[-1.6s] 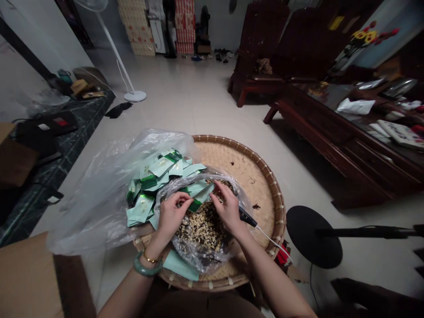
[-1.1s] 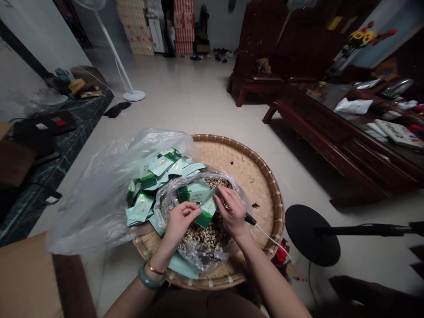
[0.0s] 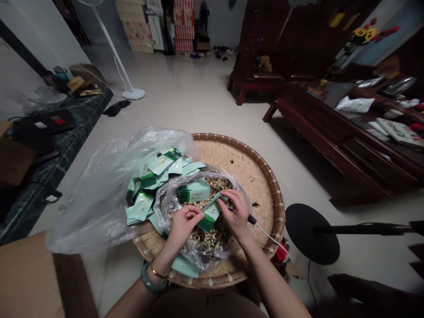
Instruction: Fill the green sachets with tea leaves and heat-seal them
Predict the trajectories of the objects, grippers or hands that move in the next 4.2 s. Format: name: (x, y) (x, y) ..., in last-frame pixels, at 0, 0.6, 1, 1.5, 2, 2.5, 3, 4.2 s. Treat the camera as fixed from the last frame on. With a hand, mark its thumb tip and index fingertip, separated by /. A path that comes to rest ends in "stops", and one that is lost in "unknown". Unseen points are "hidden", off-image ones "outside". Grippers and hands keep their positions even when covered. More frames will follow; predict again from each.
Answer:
green sachet: (211, 213) (212, 203) (210, 209) (207, 212) (196, 209) (182, 206) stops
left hand: (205, 214)/(200, 214) (196, 208)/(197, 206) (199, 207)/(194, 219) (203, 218)/(212, 202) (195, 213)/(195, 203) (187, 208)/(181, 193) (186, 206)/(181, 194) (188, 205)/(184, 194)
right hand: (221, 199)/(220, 194) (221, 206)/(219, 208) (219, 207)/(210, 218) (211, 210)/(208, 225) (221, 208)/(213, 206) (188, 220)/(188, 204) (198, 224)/(195, 218) (202, 222)/(196, 203)

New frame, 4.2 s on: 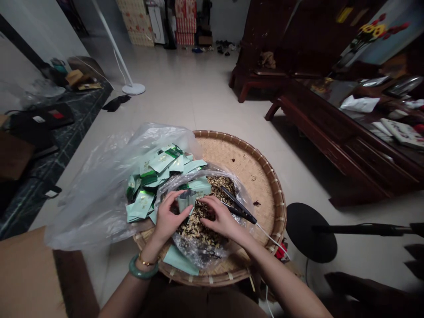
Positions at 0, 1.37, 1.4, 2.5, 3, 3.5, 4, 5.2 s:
green sachet: (185, 204) (189, 205) (189, 205) (201, 212) (199, 213) (198, 211) (197, 212) (192, 210)
handful of tea leaves: (205, 215) (213, 211) (213, 211) (219, 199) (212, 203) (205, 205) hidden hidden
left hand: (189, 204)/(185, 192) (193, 206)/(190, 194) (193, 206)/(190, 194) (205, 212)/(201, 194) (202, 211)/(199, 193) (205, 216)/(199, 190) (201, 217)/(197, 188) (202, 216)/(196, 202)
right hand: (203, 221)/(198, 202) (217, 194)/(214, 200) (216, 194)/(215, 201) (233, 187)/(223, 186) (224, 192)/(210, 189) (217, 208)/(200, 192) (203, 219)/(200, 220) (198, 180)/(192, 177)

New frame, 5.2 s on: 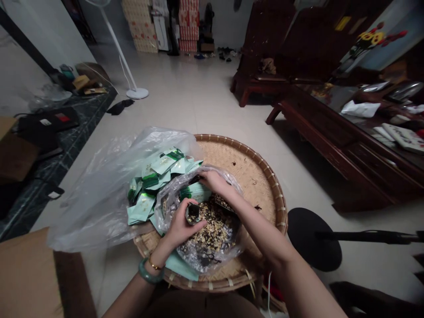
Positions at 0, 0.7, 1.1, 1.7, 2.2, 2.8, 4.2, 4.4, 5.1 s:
green sachet: (193, 213) (190, 213) (195, 213) (194, 214) (194, 218) (193, 224) (205, 211) (204, 222) (207, 229)
left hand: (203, 219)/(197, 205) (200, 219)/(191, 204) (205, 219)/(196, 203) (202, 219)/(195, 201) (203, 226)/(198, 203) (206, 232)/(197, 207) (201, 221)/(202, 208) (207, 229)/(210, 215) (202, 229)/(214, 219)
right hand: (199, 183)/(194, 179) (201, 181)/(197, 179) (213, 192)/(212, 184) (208, 210)/(196, 199) (210, 221)/(194, 220) (200, 223)/(191, 222) (214, 209)/(214, 217) (204, 237)/(203, 235) (225, 228)/(219, 231)

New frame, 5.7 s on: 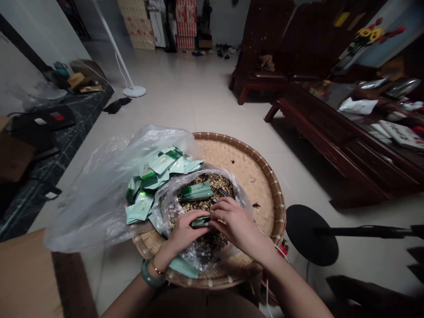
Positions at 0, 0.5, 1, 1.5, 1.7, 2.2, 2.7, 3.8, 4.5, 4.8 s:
black handheld heat sealer: (236, 209) (236, 209) (236, 209) (236, 209) (236, 209) (236, 209) (236, 209) (236, 209) (231, 203) (228, 204)
left hand: (208, 225)/(210, 215) (203, 229)/(210, 214) (204, 226)/(208, 209) (203, 224)/(205, 214) (203, 222)/(204, 215) (198, 210)/(199, 212) (209, 235)/(204, 228) (212, 229)/(211, 227) (209, 215)/(207, 214) (207, 212)/(206, 212)
right hand: (210, 221)/(209, 223) (216, 223)/(213, 223) (210, 218)/(209, 220) (224, 212)/(219, 208) (215, 218)/(204, 208) (214, 222)/(212, 201) (215, 200)/(215, 208) (205, 208)/(211, 214) (226, 204)/(227, 192) (229, 208)/(229, 194)

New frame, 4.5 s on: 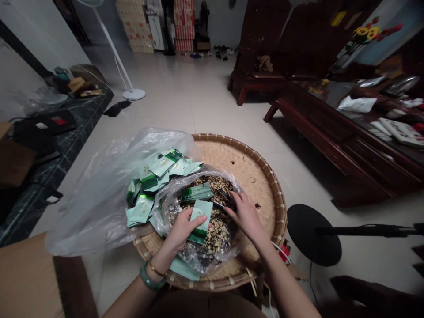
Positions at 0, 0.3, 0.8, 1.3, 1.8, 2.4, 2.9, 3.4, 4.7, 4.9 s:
green sachet: (200, 221) (200, 220) (198, 221) (203, 225) (204, 229) (205, 227) (204, 227) (202, 227) (210, 222) (207, 221)
black handheld heat sealer: (231, 204) (228, 205) (229, 204) (230, 217) (223, 217) (227, 213) (223, 212) (222, 212) (248, 217) (246, 220)
left hand: (209, 217)/(208, 215) (208, 213)/(207, 213) (208, 218)/(206, 215) (213, 226)/(211, 220) (215, 228)/(211, 225) (214, 227)/(211, 225) (212, 225)/(209, 223) (212, 225)/(208, 224) (221, 221)/(217, 214) (217, 218)/(214, 213)
right hand: (226, 205)/(227, 193) (230, 208)/(229, 195) (235, 211)/(232, 194) (232, 226)/(225, 206) (224, 223)/(215, 213) (227, 225)/(220, 209) (223, 223)/(214, 214) (223, 224)/(218, 217) (242, 221)/(237, 209) (233, 214)/(231, 201)

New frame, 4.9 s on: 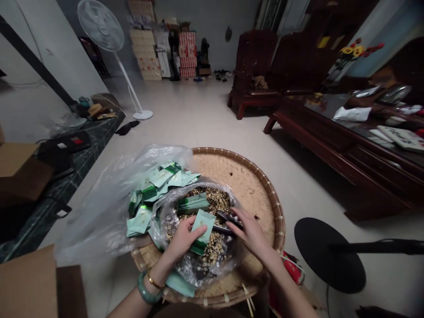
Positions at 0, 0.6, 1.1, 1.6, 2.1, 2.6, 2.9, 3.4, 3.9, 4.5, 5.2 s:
green sachet: (201, 231) (195, 232) (144, 187) stops
green sachet: hidden hidden (192, 204) (196, 218) (196, 227) (201, 220) (206, 226) (205, 228) (207, 237) (210, 231) (195, 228)
stack of flat green sachets: (193, 203) (193, 203) (193, 203) (193, 203) (193, 203) (193, 203) (193, 203) (193, 203) (200, 201) (212, 191) (212, 191)
left hand: (209, 226)/(209, 222) (188, 210)/(193, 215) (174, 191)/(177, 183) (194, 213)/(197, 212) (197, 221)/(199, 218) (184, 226)/(195, 219) (192, 231)/(200, 226) (185, 220)/(191, 209) (190, 204)/(195, 202) (208, 240)/(215, 210) (195, 232)/(197, 216)
right hand: (227, 223)/(226, 211) (208, 211)/(203, 214) (203, 196)/(197, 191) (207, 206)/(204, 196) (209, 213)/(205, 211) (215, 224)/(210, 224) (205, 238)/(204, 238) (216, 222)/(217, 241) (217, 238)/(226, 254) (212, 232)/(208, 241) (199, 198)/(189, 195)

